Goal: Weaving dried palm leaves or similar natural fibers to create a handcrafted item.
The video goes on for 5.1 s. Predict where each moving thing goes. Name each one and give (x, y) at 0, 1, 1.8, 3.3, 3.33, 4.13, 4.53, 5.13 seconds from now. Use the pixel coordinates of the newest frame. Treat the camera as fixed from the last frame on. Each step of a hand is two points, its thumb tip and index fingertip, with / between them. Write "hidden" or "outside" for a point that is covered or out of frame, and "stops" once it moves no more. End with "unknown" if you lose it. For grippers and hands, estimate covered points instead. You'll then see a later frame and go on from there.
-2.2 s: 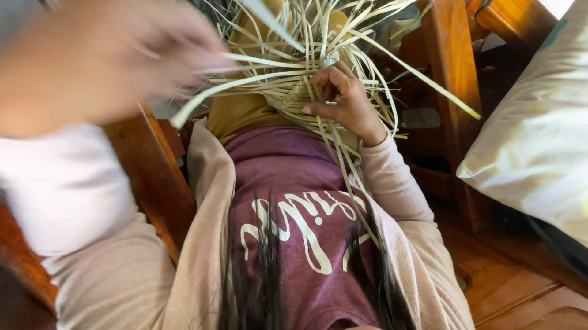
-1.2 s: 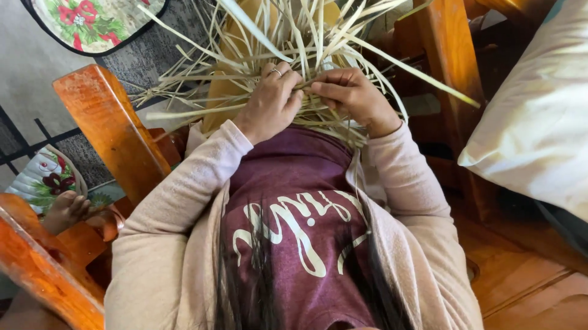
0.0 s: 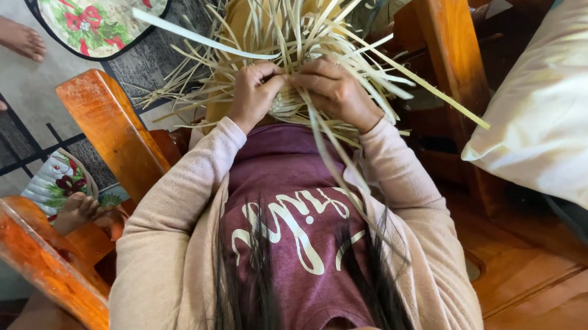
partly woven palm leaf piece: (292, 81) (298, 76) (303, 80) (306, 69) (307, 68) (299, 79) (306, 85) (295, 77)
left hand: (291, 77)/(292, 83) (301, 88)/(298, 90) (302, 80)/(298, 83) (303, 73)/(303, 62) (303, 73)/(304, 62) (289, 33)/(275, 24) (208, 71)/(244, 76) (293, 69)/(285, 67)
right hand: (299, 91)/(294, 77) (300, 65)/(301, 61) (311, 89)/(306, 83) (317, 84)/(315, 69) (321, 84)/(313, 66) (303, 87)/(298, 76) (306, 78)/(299, 72) (294, 94)/(297, 96)

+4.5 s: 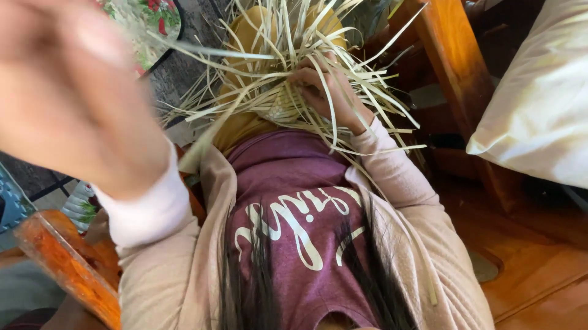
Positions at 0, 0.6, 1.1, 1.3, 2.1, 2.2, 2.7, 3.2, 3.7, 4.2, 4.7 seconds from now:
partly woven palm leaf piece: (288, 90) (288, 85) (289, 84) (287, 81) (294, 88) (295, 89) (299, 85) (295, 90) stops
left hand: (169, 79)/(210, 83) (287, 78)/(279, 77) (281, 84)/(276, 87) (284, 83)/(282, 93) (292, 98)/(289, 98) (287, 99)/(285, 102) (290, 88)/(288, 94) (293, 93)/(291, 102) (293, 93)/(281, 105) (291, 94)/(289, 100) (292, 90)/(291, 96)
right hand: (299, 85)/(291, 80) (286, 100)/(290, 102) (285, 114)/(290, 114) (282, 108)/(289, 109) (298, 86)/(299, 88) (297, 84)/(303, 88) (337, 59)/(344, 70) (299, 92)/(294, 81) (314, 55)/(305, 78) (298, 98)/(295, 98) (299, 95)/(297, 88)

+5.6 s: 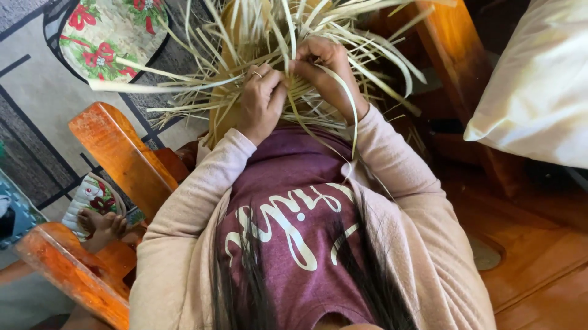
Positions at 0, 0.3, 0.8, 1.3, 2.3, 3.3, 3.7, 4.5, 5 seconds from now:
partly woven palm leaf piece: (290, 82) (283, 75) (294, 77) (282, 69) (278, 69) (268, 74) (266, 70) (280, 66) (281, 74)
left hand: (286, 79)/(285, 86) (283, 78)/(279, 86) (295, 85)/(291, 85) (275, 72)/(272, 74) (283, 66)/(279, 38) unknown
right hand: (284, 65)/(296, 70) (288, 92)/(286, 92) (311, 59)/(296, 60) (292, 93)/(289, 93) (278, 78)/(285, 67) (290, 93)/(271, 62) (285, 97)/(282, 81) (299, 88)/(307, 87) (286, 79)/(298, 68)

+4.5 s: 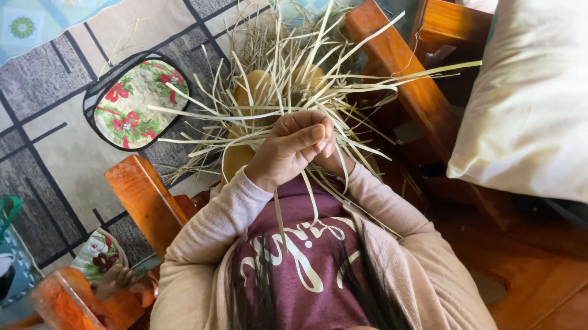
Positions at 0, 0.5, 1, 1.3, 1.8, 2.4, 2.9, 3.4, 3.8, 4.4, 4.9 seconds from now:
partly woven palm leaf piece: (288, 121) (290, 126) (286, 135) (283, 135) (285, 136) (292, 139) (293, 138) (291, 135) (284, 133) (287, 140) (292, 141)
left hand: (325, 128)/(330, 135) (323, 137)/(325, 139) (278, 132)/(277, 129) (237, 124)/(246, 121) (273, 122)/(277, 124) (287, 144)/(279, 146) (289, 143)/(288, 148) (291, 133)/(279, 144) (285, 131)/(282, 141) (287, 144)/(282, 146) (289, 140)/(283, 151)
right hand: (302, 140)/(309, 139) (292, 131)/(302, 122) (296, 153)/(296, 134) (309, 156)/(292, 122) (301, 132)/(300, 129) (303, 135)/(303, 135) (304, 129)/(298, 130) (274, 85)/(277, 89) (280, 149)/(286, 146) (289, 134)/(296, 135) (326, 112)/(334, 106)

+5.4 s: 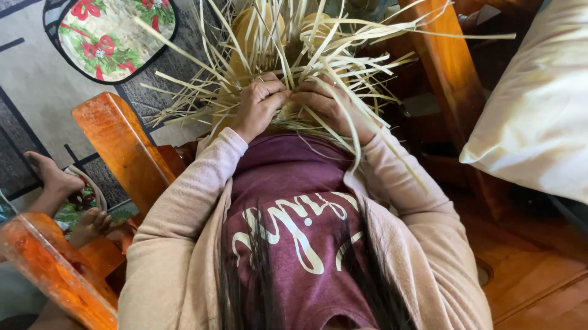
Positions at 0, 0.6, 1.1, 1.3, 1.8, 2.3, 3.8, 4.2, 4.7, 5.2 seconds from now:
left hand: (293, 93)/(287, 104) (296, 101)/(290, 106) (301, 99)/(295, 102) (293, 99)/(292, 105) (295, 89)/(293, 97) (303, 97)/(301, 94) (295, 81)/(295, 94) (289, 74)/(278, 95) (293, 54)/(291, 93) (314, 81)/(300, 85)
right hand: (297, 111)/(292, 99) (299, 100)/(303, 98) (303, 87)/(298, 83) (294, 86)/(294, 77) (317, 101)/(302, 101) (313, 81)/(314, 76) (320, 74)/(315, 51) (298, 92)/(300, 74) (303, 93)/(307, 77) (310, 88)/(309, 77)

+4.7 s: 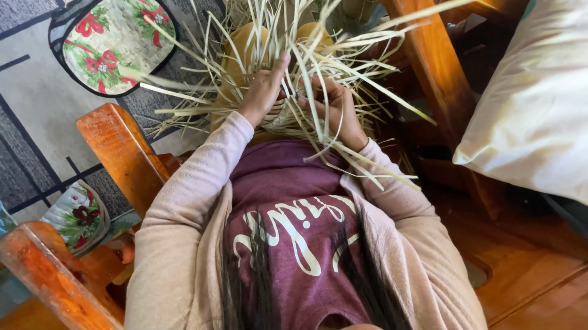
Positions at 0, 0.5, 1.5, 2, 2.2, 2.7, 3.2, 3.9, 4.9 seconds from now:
left hand: (288, 62)/(287, 100) (308, 88)/(295, 92) (279, 31)/(270, 63) (303, 94)/(315, 91) (282, 84)/(277, 85) (286, 97)/(283, 100) (286, 94)/(284, 100) (290, 105)/(282, 107) (291, 105)/(284, 108)
right hand: (298, 99)/(302, 84) (304, 94)/(303, 84) (317, 102)/(284, 97) (304, 104)/(292, 92) (310, 103)/(296, 83) (305, 107)/(296, 102) (284, 123)/(299, 123) (291, 94)/(295, 99) (297, 90)/(303, 87)

